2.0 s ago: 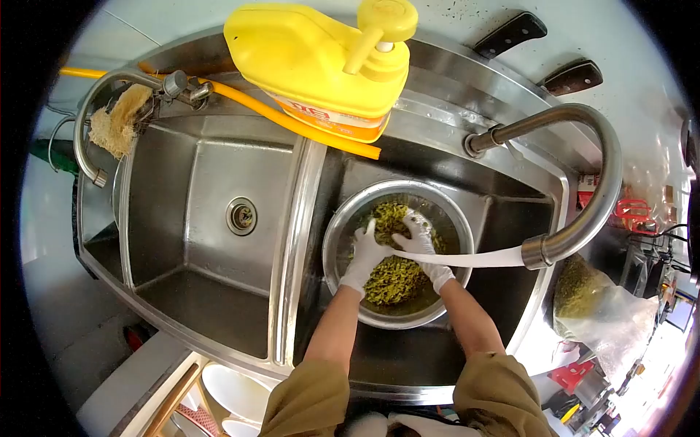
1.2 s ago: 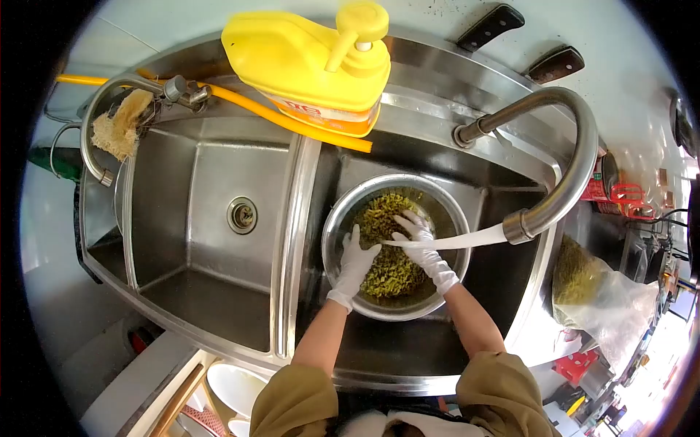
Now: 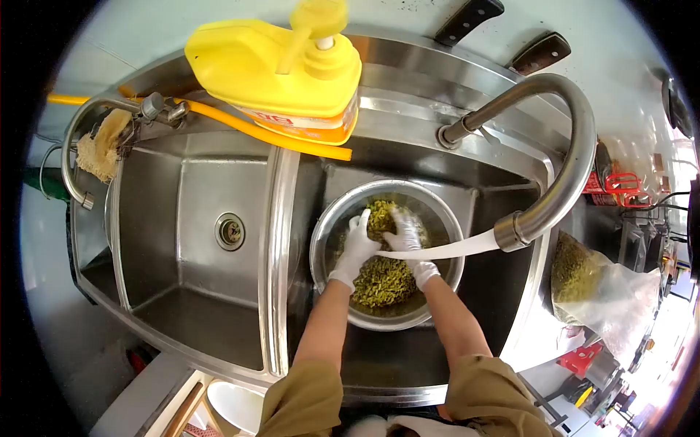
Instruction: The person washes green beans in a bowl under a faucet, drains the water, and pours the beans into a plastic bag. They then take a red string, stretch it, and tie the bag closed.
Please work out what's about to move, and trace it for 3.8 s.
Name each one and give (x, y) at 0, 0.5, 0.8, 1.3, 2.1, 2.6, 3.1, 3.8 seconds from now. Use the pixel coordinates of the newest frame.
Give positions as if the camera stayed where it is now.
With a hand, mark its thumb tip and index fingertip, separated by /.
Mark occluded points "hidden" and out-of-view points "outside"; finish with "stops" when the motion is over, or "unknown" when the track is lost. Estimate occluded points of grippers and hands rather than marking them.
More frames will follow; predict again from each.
left hand: (378, 244)/(365, 210) (380, 274)/(353, 245) (375, 254)/(350, 246) (376, 258)/(360, 247) (372, 271)/(346, 256) (370, 279)/(366, 282) (371, 256)/(344, 233) (380, 257)/(373, 240)
right hand: (383, 232)/(393, 210) (390, 259)/(408, 236) (401, 237)/(406, 230) (392, 242)/(397, 238) (388, 264)/(403, 253) (399, 269)/(400, 273) (400, 237)/(414, 226) (388, 245)/(388, 232)

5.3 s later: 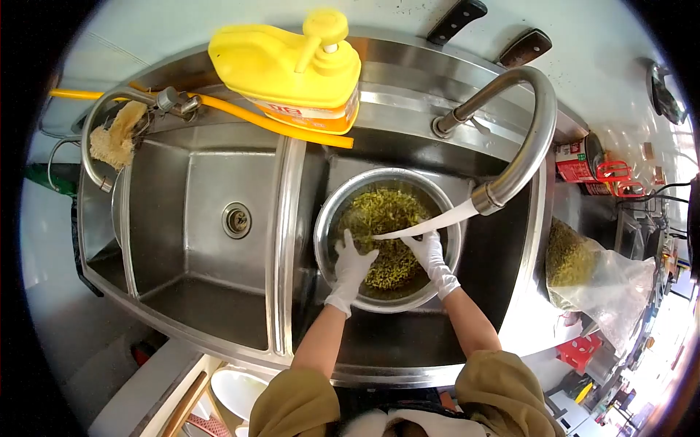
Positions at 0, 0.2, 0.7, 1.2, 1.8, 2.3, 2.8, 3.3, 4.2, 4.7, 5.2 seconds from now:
steel colander: (387, 240) (387, 240) (387, 240) (387, 240) (387, 240) (387, 240) (387, 240) (384, 244) (409, 286) (401, 320) (402, 363)
chopped green beans: (386, 238) (385, 233) (384, 232) (387, 239) (387, 239) (387, 239) (387, 239) (387, 239) (416, 289) (402, 325) (374, 344)
steel faucet lever: (479, 126) (479, 126) (479, 126) (479, 126) (479, 126) (479, 126) (497, 118) (485, 115) (465, 110) stops
left hand: (375, 252)/(351, 233) (380, 269)/(351, 248) (380, 263)/(373, 235) (352, 235)/(360, 233) (396, 210)/(407, 215) (335, 274)/(323, 271) (332, 277)/(326, 279) (334, 274)/(330, 277) (353, 343)/(347, 340) (344, 385)/(334, 372) (309, 410)/(302, 404)
right hand: (403, 238)/(418, 218) (387, 253)/(408, 237) (382, 252)/(387, 223) (381, 221)/(372, 226) (418, 237)/(416, 238) (489, 170)/(502, 155) (492, 107)/(493, 107) (449, 257)/(462, 251) (484, 302)/(489, 296) (479, 308)/(475, 300) (456, 279)/(450, 280)

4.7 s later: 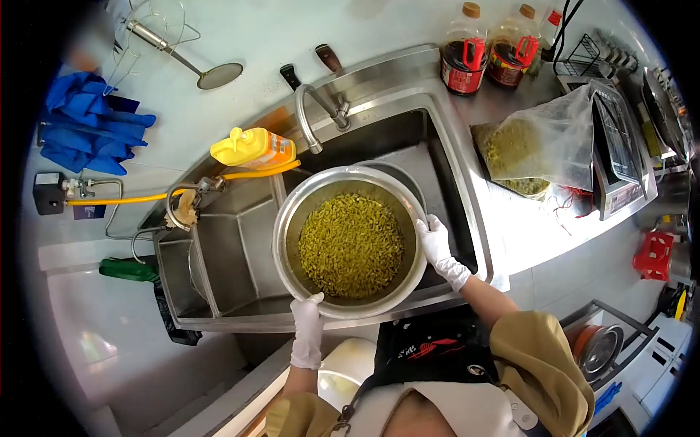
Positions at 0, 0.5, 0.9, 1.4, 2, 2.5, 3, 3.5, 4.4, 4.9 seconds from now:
steel colander: (350, 243) (335, 257) (295, 265) (292, 263) (310, 260) (315, 257) (311, 254) (290, 264) (251, 282) (254, 276)
chopped green beans: (350, 245) (337, 263) (303, 271) (298, 270) (314, 251) (322, 253) (316, 250) (301, 262) (267, 274) (268, 269)
steel basin: (377, 202) (377, 202) (375, 211) (362, 210) (362, 210) (362, 210) (362, 210) (377, 210) (361, 202) (361, 191)
left hand: (321, 293)/(318, 289) (299, 312)/(297, 312) (270, 329)/(266, 327) (265, 316)/(261, 313) (274, 302)/(272, 300) (275, 297)/(274, 293) (271, 293)/(271, 289) (251, 314)/(249, 309) (235, 336)/(232, 332) (233, 327)/(231, 322)
right hand: (418, 220)/(422, 218) (425, 216)/(431, 222) (413, 226)/(416, 230) (379, 204)/(381, 195) (306, 287)/(292, 277) (325, 261)/(319, 251) (322, 255)/(317, 254) (412, 221)/(418, 227) (392, 208)/(396, 180) (416, 213)/(398, 187)

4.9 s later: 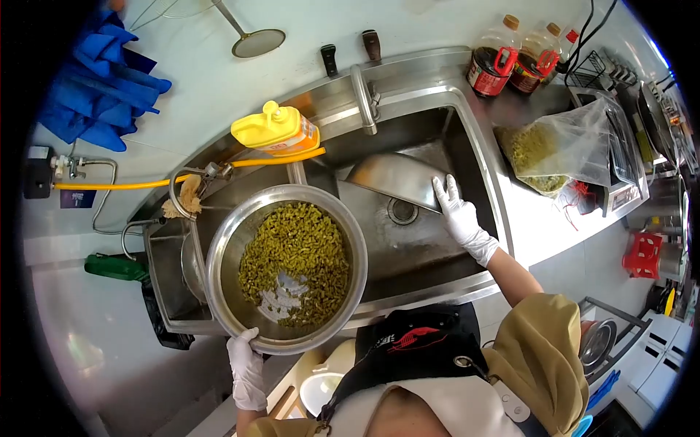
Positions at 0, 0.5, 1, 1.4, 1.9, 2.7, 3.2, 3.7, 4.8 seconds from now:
steel colander: (285, 269) (295, 266) (301, 266) (305, 262) (314, 261) (327, 258) (302, 254) (371, 222) (400, 210)
chopped green beans: (293, 262) (305, 259) (311, 260) (315, 255) (325, 253) (349, 249) (341, 248) (392, 214) (400, 196)
steel basin: (397, 181) (410, 174) (413, 170) (416, 170) (420, 171) (438, 170) (444, 168) (420, 189) hidden
left hand: (253, 329)/(250, 324) (258, 324)/(255, 319) (261, 321)/(258, 315) (264, 315)/(260, 311) (268, 310)/(265, 305) (278, 301)/(274, 296) (255, 307)/(253, 297) (345, 277)/(342, 275) (375, 251)/(369, 254)
right hand: (451, 205)/(437, 178) (460, 202)/(452, 173) (463, 201)/(458, 170) (465, 202)/(462, 170) (469, 204)/(466, 173) (481, 206)/(481, 175) (477, 205)/(482, 175) (437, 219)/(435, 218) (375, 99)/(367, 88)

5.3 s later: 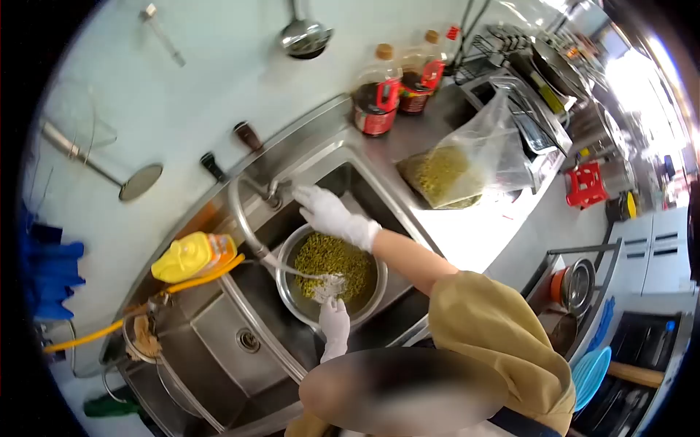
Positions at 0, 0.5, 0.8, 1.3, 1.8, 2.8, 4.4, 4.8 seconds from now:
clear plastic bag of green beans: (464, 162) (467, 161) (458, 156) (490, 214) (452, 231) (443, 244) (402, 290) (405, 283)
left hand: (339, 301)/(330, 298) (511, 195)/(500, 158) (480, 152)/(480, 156) (546, 212)/(544, 211) (475, 296)/(434, 260) (448, 279)/(424, 259) (369, 326)/(376, 312) (375, 319)/(379, 310)
right hand: (304, 210)/(295, 194) (485, 201)/(503, 188) (474, 176)/(475, 167) (521, 213)/(514, 216) (490, 219)/(490, 226) (472, 253)/(456, 245) (380, 301)/(383, 306) (385, 294)/(382, 301)

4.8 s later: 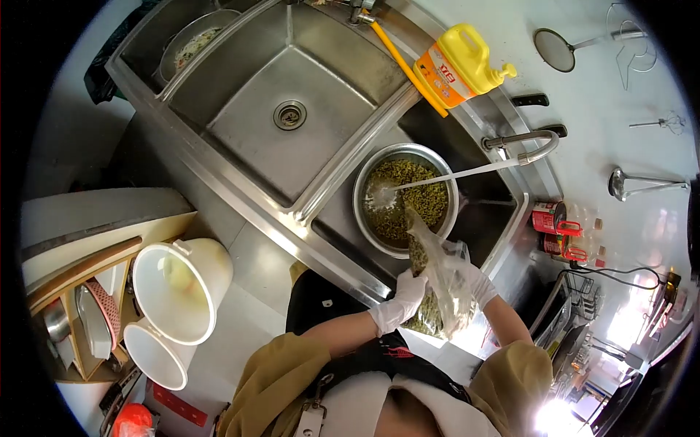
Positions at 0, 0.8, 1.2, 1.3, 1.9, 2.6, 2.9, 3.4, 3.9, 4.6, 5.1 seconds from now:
clear plastic bag of green beans: (440, 280) (433, 274) (432, 272) (431, 272) (433, 275) (466, 289) (481, 308) (539, 347) (550, 330) (566, 350) (553, 339)
left hand: (430, 267)/(432, 267) (412, 246)/(418, 266) (411, 247)/(415, 265) (409, 250)/(412, 266) (410, 247)/(419, 261) (449, 288)/(455, 279) (463, 307)/(465, 301) (535, 323)/(530, 321) (555, 296)/(553, 282) (585, 316)/(583, 316) (583, 308)/(583, 300)
right hand: (447, 267)/(435, 266) (441, 253)/(434, 242) (440, 253)/(434, 242) (439, 254)/(434, 242) (442, 255)/(436, 248) (490, 285)/(493, 270) (501, 340)/(520, 315) (556, 378)/(553, 374) (551, 359)/(546, 358) (572, 357)/(572, 353) (517, 348)/(517, 346)

